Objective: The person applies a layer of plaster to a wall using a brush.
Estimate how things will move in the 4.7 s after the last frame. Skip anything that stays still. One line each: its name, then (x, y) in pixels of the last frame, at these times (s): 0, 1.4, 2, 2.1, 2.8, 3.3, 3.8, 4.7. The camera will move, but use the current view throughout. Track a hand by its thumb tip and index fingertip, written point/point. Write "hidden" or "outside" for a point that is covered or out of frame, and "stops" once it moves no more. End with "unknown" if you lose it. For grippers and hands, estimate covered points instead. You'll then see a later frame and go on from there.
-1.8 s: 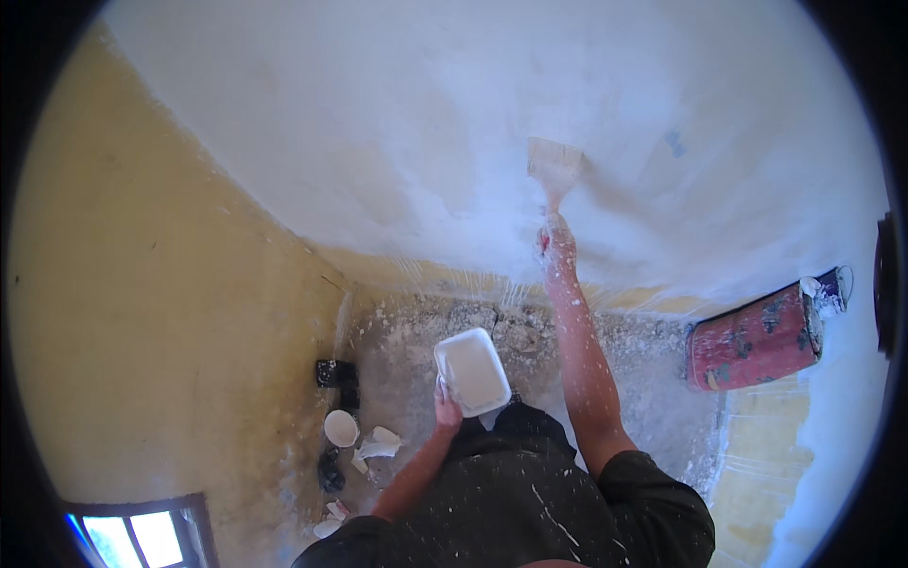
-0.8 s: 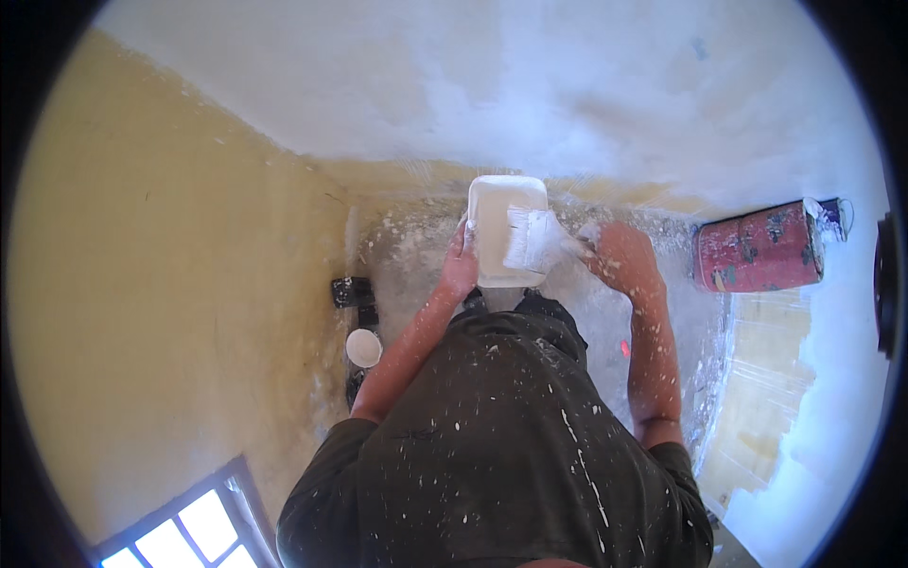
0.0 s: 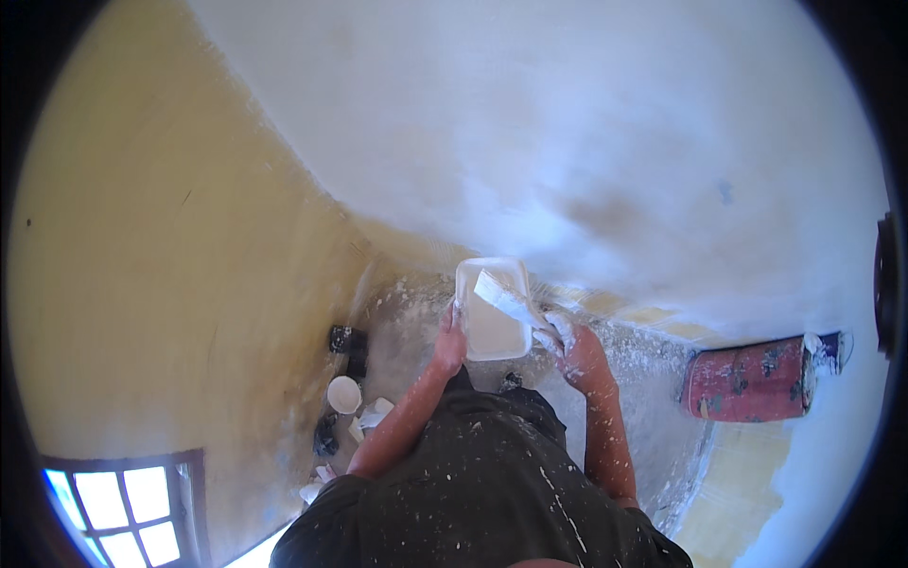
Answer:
wide paint brush: (511, 300) (614, 137) outside (697, 14) (585, 122) (638, 34) (566, 211) (608, 231)
white rectangular plaster tub: (492, 310) (467, 304) (460, 301) (459, 299) (445, 306) (437, 302) (427, 299) (503, 319)
left hand: (461, 315)/(454, 302) (422, 305)/(419, 285) (409, 305)/(409, 285) (405, 304)/(408, 288) (395, 299)/(405, 292) (391, 315)/(392, 292) (387, 314)/(391, 292) (474, 336)/(470, 314)
right hand: (545, 341)/(550, 319) (602, 169)/(599, 179) (748, 39)/(726, 28) (698, 66)/(680, 62) (607, 130)/(615, 132) (632, 86)/(622, 92) (561, 226)/(561, 228) (603, 245)/(600, 250)

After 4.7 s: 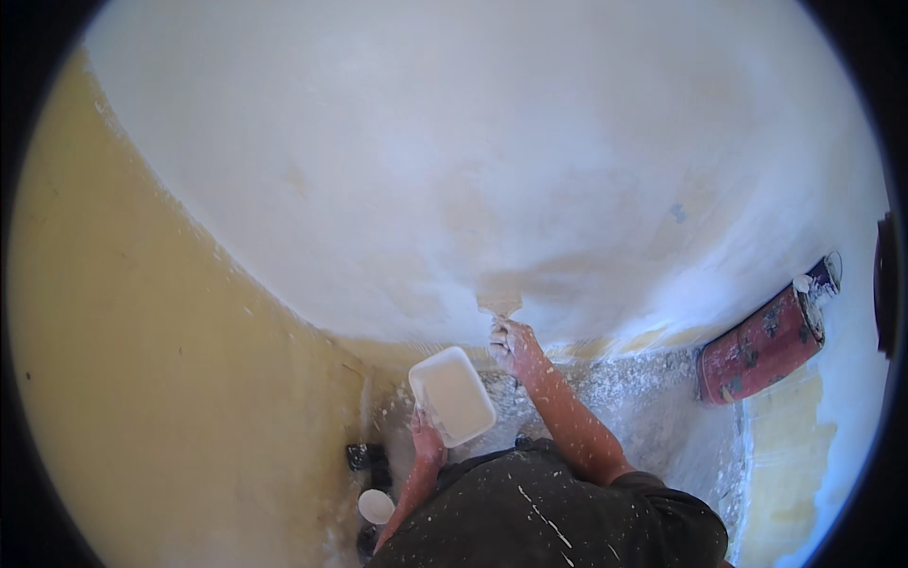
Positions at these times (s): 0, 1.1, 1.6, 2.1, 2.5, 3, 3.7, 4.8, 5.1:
wide paint brush: (499, 302) (555, 276) (583, 223) (557, 255) (564, 276) (555, 282) (548, 258) (530, 308) (534, 207)
white rectangular plaster tub: (453, 396) (481, 399) (479, 399) (465, 391) (470, 387) (458, 395) (470, 386) stops
left hand: (431, 416)/(426, 399) (461, 418)/(456, 402) (458, 426)/(451, 406) (437, 404)/(439, 394) (448, 402)/(441, 388) (440, 419)/(429, 403) (444, 404)/(440, 389) (441, 403)/(446, 392) (437, 398)/(441, 388)
right hand: (499, 316)/(498, 320) (550, 292)/(547, 294) (582, 273)/(575, 264) (561, 303)/(554, 295) (567, 309)/(562, 306) (551, 306)/(549, 308) (545, 303)/(542, 300) (524, 341)/(520, 327) (550, 270)/(538, 263)

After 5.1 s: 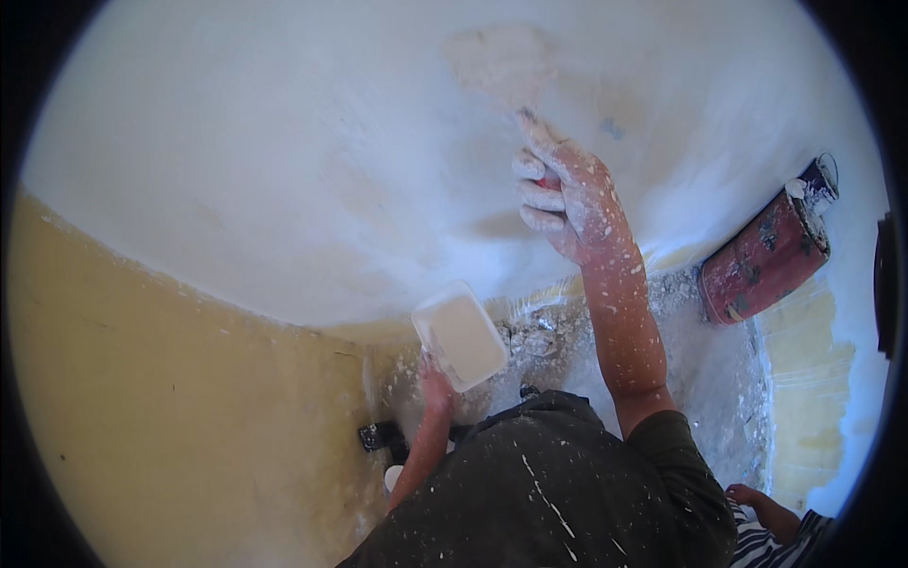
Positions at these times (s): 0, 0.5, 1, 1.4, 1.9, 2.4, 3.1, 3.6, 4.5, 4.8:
wide paint brush: (506, 68) (522, 248) (437, 113) (527, 234) (523, 71) (557, 254) (528, 267) outside (204, 149) (348, 246)
white rectangular plaster tub: (460, 337) (458, 341) (456, 340) (455, 340) (458, 340) (467, 345) (471, 345) (452, 338) (368, 359) (370, 367)
left hand: (429, 354)/(431, 342) (429, 355)/(435, 343) (425, 355)/(436, 340) (424, 356)/(434, 343) (431, 353)/(440, 340) (440, 355)/(445, 341) (455, 375)/(444, 356) (423, 359)/(423, 347) (355, 388)/(351, 371) (352, 393)/(347, 378)
right hand: (543, 142)/(525, 142) (530, 280)/(523, 282) (471, 197)/(454, 179) (533, 261)/(526, 264) (543, 167)/(525, 156) (552, 257)/(546, 255) (533, 277)/(525, 288) (448, 63)/(423, 41) (248, 207)/(248, 209) (359, 297)/(358, 295)

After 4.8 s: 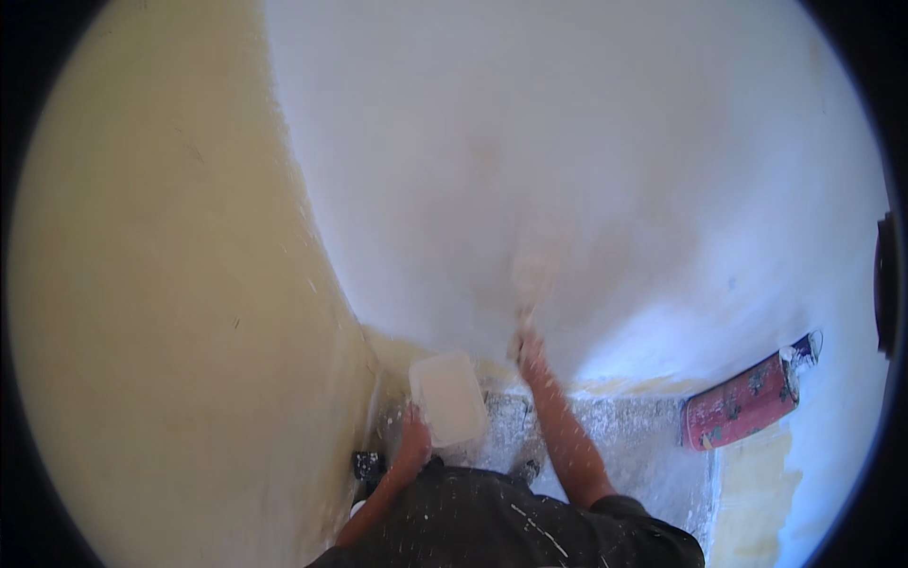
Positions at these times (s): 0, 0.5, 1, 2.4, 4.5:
wide paint brush: (533, 277) (507, 294) (485, 160) (502, 293) (508, 301)
white rectangular plaster tub: (448, 399) (446, 408) (439, 403) (435, 415) (415, 437)
left hand: (415, 421)/(411, 402) (411, 430)/(407, 411) (409, 416)/(408, 406) (401, 423)/(402, 416) (382, 438)/(384, 432)
right hand: (524, 329)/(510, 326) (511, 317)/(507, 322) (520, 160)/(512, 158) (493, 332)/(486, 333) (497, 345)/(502, 329)

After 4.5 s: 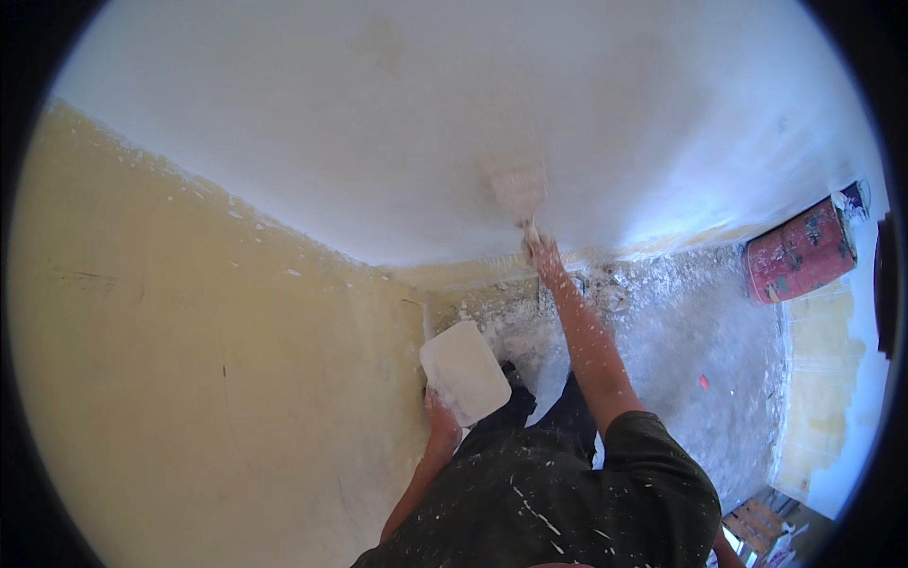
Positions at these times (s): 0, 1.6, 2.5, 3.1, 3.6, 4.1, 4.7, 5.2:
wide paint brush: (519, 190) (507, 208) (543, 274) (655, 101) (591, 205) (579, 191) (572, 193) (594, 163)
white rectangular plaster tub: (465, 373) (468, 359) (467, 360) (520, 332) (552, 329) (546, 349) (543, 360) (550, 354)
left hand: (432, 389)/(434, 378) (441, 381)/(438, 368) (442, 382)/(442, 369) (493, 357)/(490, 339) (528, 352)/(526, 334) (525, 375)/(520, 359) (524, 385)/(521, 369) (528, 377)/(524, 360)
right hand: (522, 245)/(523, 224) (505, 232)/(498, 230) (540, 286)/(534, 291) (674, 168)/(662, 147) (597, 237)/(585, 240) (566, 215)/(560, 214) (574, 240)/(565, 228) (600, 202)/(585, 200)

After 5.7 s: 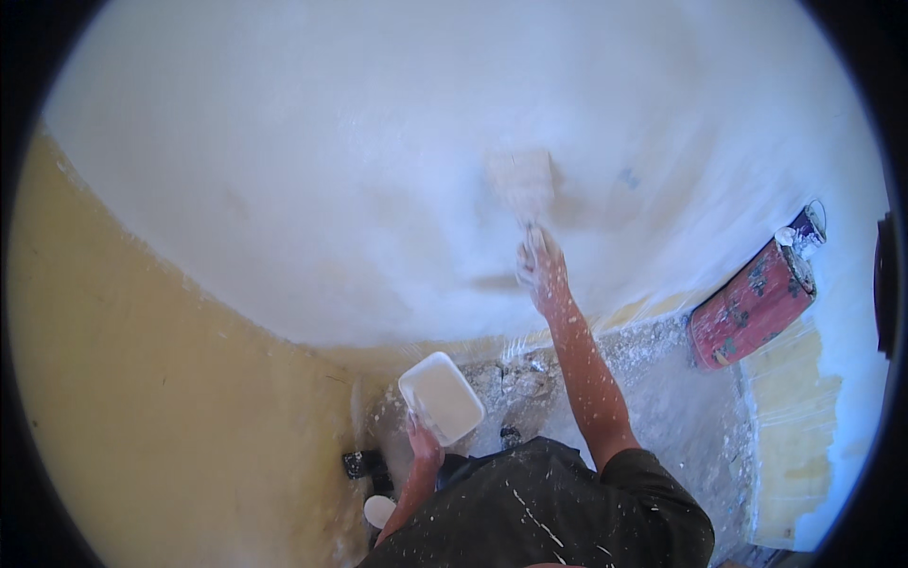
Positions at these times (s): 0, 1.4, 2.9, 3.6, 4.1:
wide paint brush: (522, 185) (566, 331) (644, 173) (607, 271) (682, 137)
white rectangular plaster tub: (441, 399) (447, 401) (463, 383) stops
left hand: (413, 412)/(417, 400) (427, 416)/(427, 399) (433, 397)/(435, 385) (446, 405)/(440, 387) (438, 391)/(444, 380)
right hand: (535, 233)/(523, 230) (550, 345)/(551, 340) (657, 212)/(655, 210) (603, 313)/(601, 304) (711, 161)/(703, 166)

